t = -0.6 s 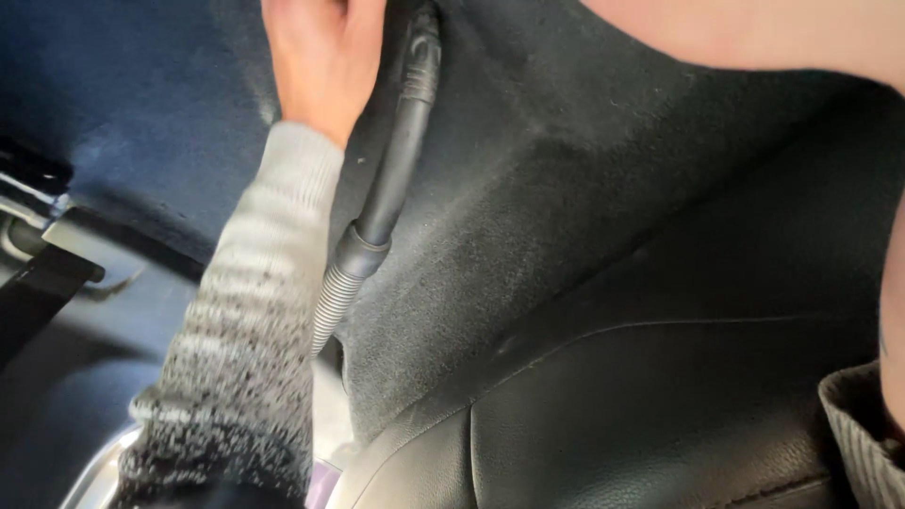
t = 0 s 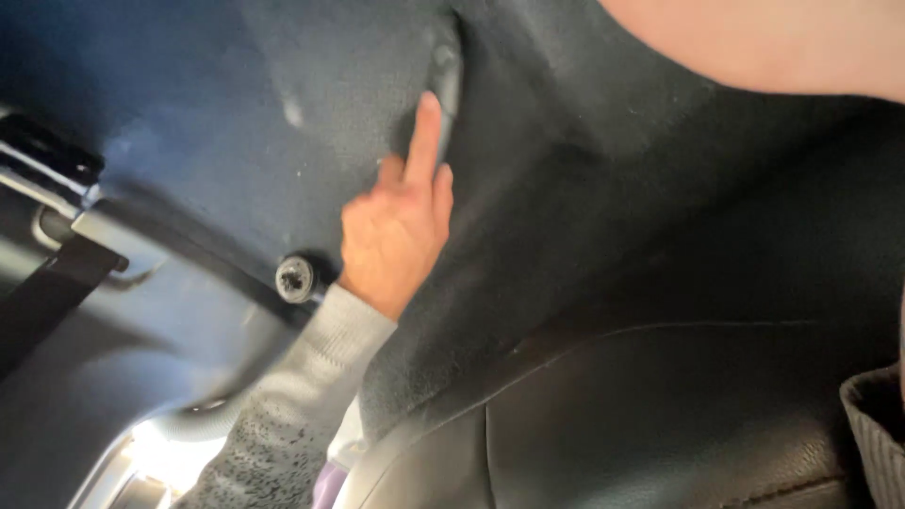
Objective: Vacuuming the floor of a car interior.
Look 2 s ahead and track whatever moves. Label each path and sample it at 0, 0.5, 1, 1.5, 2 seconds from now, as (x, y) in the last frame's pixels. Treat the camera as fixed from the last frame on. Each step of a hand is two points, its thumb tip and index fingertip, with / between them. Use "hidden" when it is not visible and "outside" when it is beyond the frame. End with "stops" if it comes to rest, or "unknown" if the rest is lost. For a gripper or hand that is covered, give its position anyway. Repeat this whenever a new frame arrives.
black vacuum nozzle with ribbed hose: (440, 127) (423, 102) (298, 142) (401, 247) (388, 250)
left hand: (446, 168)/(415, 89) (393, 156)/(410, 80) (330, 166)/(302, 91) (374, 256)/(372, 195) (405, 273)/(399, 212)
right hand: (835, 34)/(825, 44) (819, 34)/(812, 41) (795, 46)/(790, 50) unknown

